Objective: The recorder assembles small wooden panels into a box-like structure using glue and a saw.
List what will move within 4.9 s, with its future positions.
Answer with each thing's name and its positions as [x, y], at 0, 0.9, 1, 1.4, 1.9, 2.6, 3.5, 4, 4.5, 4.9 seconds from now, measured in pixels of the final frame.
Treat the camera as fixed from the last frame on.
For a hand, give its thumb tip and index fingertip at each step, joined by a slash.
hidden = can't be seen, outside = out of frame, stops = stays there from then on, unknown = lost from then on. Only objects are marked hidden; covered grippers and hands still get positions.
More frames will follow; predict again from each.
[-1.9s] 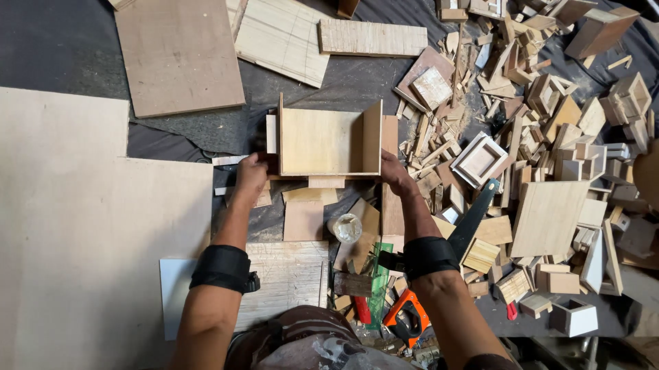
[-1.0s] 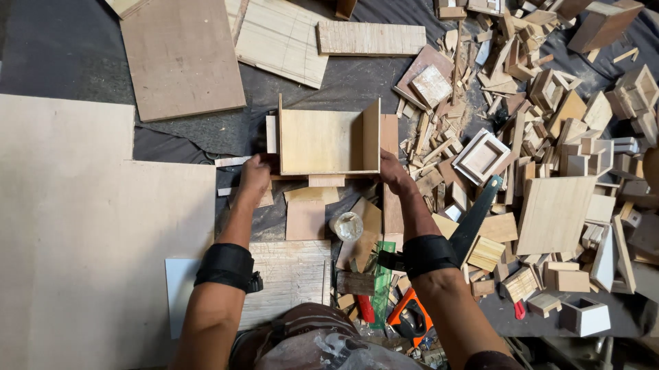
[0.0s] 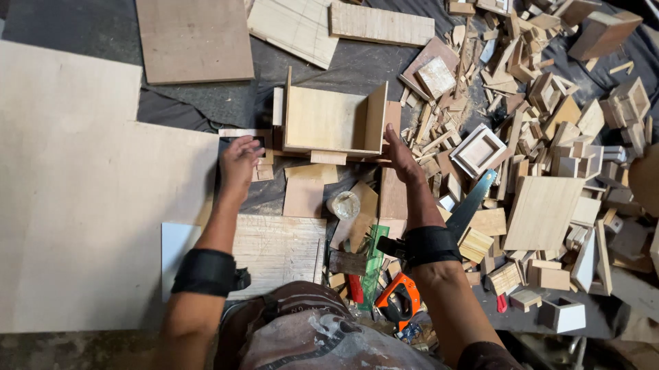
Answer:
thin rectangular plywood panel: [377, 118] [381, 114] [379, 114] [380, 123] [416, 145] [280, 246] [253, 234] [257, 235] [249, 234] [244, 236]
left hand: [251, 149]/[253, 138] [149, 292]/[143, 281] [146, 304]/[141, 293] [128, 339]/[121, 328] [132, 341]/[126, 327] [253, 267]/[257, 257] [236, 254]/[239, 246] [246, 256]/[246, 249] [244, 255]/[242, 244] [242, 252]/[244, 243]
right hand: [389, 126]/[372, 135] [382, 114]/[386, 120] [376, 116]/[381, 129] [378, 129]/[377, 138] [426, 148]/[416, 163] [302, 265]/[295, 266] [329, 229]/[336, 216] [317, 207]/[326, 206] [327, 219]/[337, 207] [290, 266]/[283, 237]

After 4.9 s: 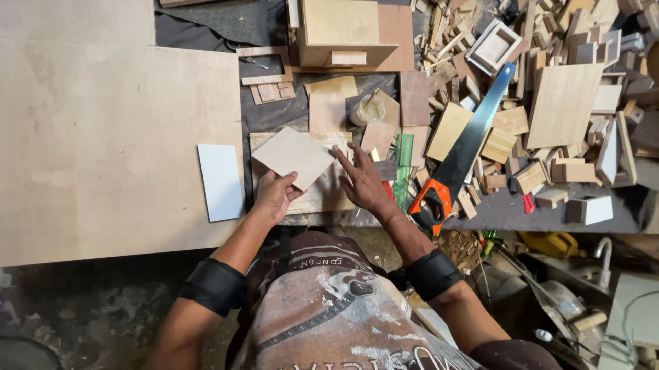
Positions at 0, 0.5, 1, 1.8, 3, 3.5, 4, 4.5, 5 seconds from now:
thin rectangular plywood panel: [293, 158] [295, 148] [289, 146] [296, 148] [400, 19] [395, 19] stops
left hand: [294, 173]/[293, 167] [296, 165]/[294, 160] [291, 165]/[289, 157] [298, 171]/[294, 162] [309, 105]/[304, 102] [299, 113]/[294, 110] [296, 120]/[291, 118] stops
right hand: [343, 180]/[334, 146] [336, 187]/[330, 153] [378, 131]/[386, 109] [369, 127]/[374, 124] [403, 28]/[407, 24] [394, 22]/[398, 25] [394, 23]/[397, 31] [394, 28]/[397, 34] [394, 29]/[398, 35]

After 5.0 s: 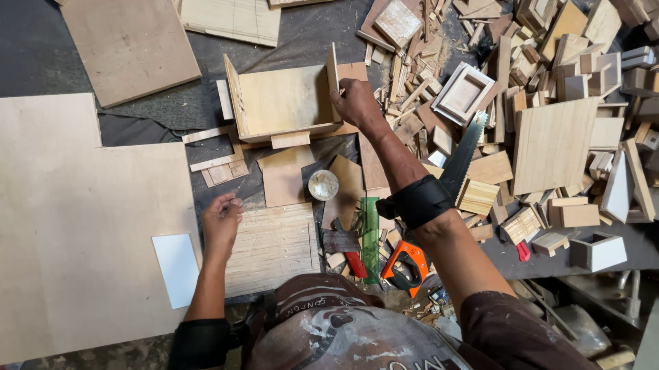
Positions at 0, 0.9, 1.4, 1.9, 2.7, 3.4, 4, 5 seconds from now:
thin rectangular plywood panel: [334, 82] [343, 87] [312, 170] [220, 243] [217, 233] [219, 222] [214, 215] [221, 215]
left hand: [238, 202]/[236, 195] [231, 210]/[230, 203] [256, 216]/[267, 204] [214, 252]/[221, 237] [214, 245]/[220, 231] [211, 229]/[219, 217] [208, 220]/[215, 211] [215, 219]/[221, 211]
right hand: [333, 91]/[341, 93] [346, 90]/[351, 93] [349, 174]/[347, 179] [305, 186]/[317, 168] [299, 186]/[312, 188] [269, 261]/[246, 235] [263, 278]/[222, 267] [268, 268]/[228, 250]

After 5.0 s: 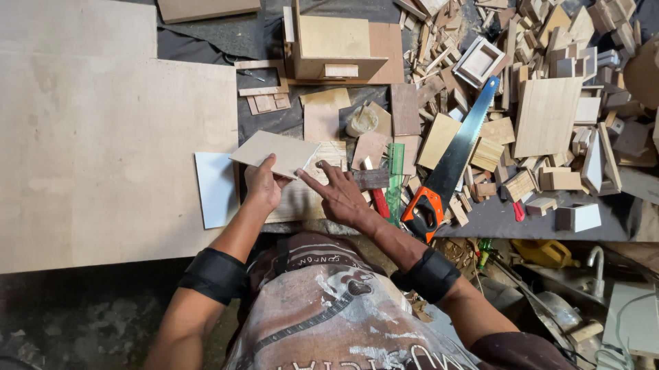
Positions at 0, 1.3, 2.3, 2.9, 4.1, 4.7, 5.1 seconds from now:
left hand: [272, 155]/[275, 153] [256, 161]/[247, 156] [269, 170]/[268, 161] [263, 175]/[263, 163] [261, 177]/[257, 167] [264, 176]/[259, 166] [264, 171]/[264, 165]
right hand: [329, 197]/[298, 171] [358, 130]/[362, 136] [333, 173]/[325, 145] [324, 196]/[305, 166] [354, 115]/[356, 115] [348, 133]/[350, 140] [349, 143]/[349, 127]

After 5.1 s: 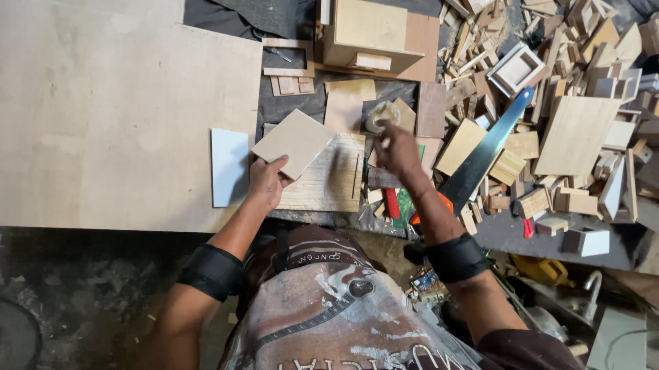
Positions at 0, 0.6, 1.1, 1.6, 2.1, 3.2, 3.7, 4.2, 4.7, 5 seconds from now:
thin rectangular plywood panel: [293, 144] [294, 146] [294, 146] [289, 145] [284, 142] [306, 142] stops
left hand: [285, 157]/[285, 151] [283, 157]/[284, 149] [282, 158]/[284, 151] [281, 158]/[280, 150] [277, 155]/[275, 149] [292, 162]/[288, 150] [294, 160]/[291, 150] [289, 154]/[287, 145] [289, 161]/[286, 148] [284, 150]/[287, 135]
right hand: [374, 140]/[377, 125] [349, 174]/[336, 150] [345, 180]/[329, 153] [323, 196]/[299, 166] [318, 201]/[292, 181] [371, 126]/[370, 134] [370, 129]/[376, 130] [365, 165]/[350, 135] [430, 114]/[436, 96] [412, 106]/[419, 83]

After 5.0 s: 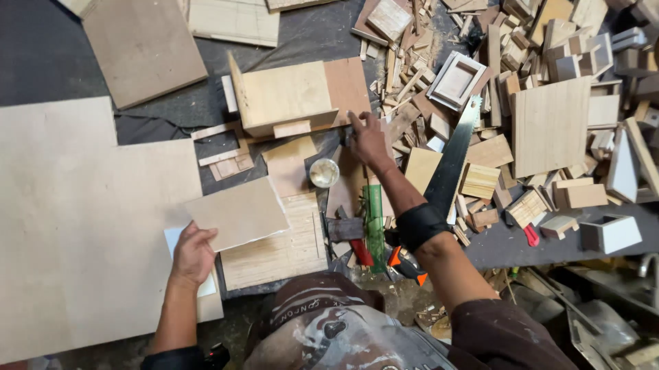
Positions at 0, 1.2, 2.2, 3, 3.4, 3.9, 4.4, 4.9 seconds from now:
thin rectangular plywood panel: [237, 214] [216, 206] [222, 211] [261, 208] [260, 212] [260, 209] [262, 208] [266, 208]
left hand: [215, 231]/[218, 213] [194, 227]/[192, 204] [197, 233]/[195, 214] [237, 216]/[241, 210] [237, 219]/[240, 214] [237, 218]/[240, 211] [239, 217]/[242, 210] [242, 216]/[246, 210]
right hand: [352, 136]/[351, 112] [346, 142]/[335, 123] [356, 141]/[351, 123] [332, 188]/[329, 176] [333, 190]/[338, 174] [335, 190]/[341, 186] [332, 186]/[335, 180] [330, 194]/[331, 172]

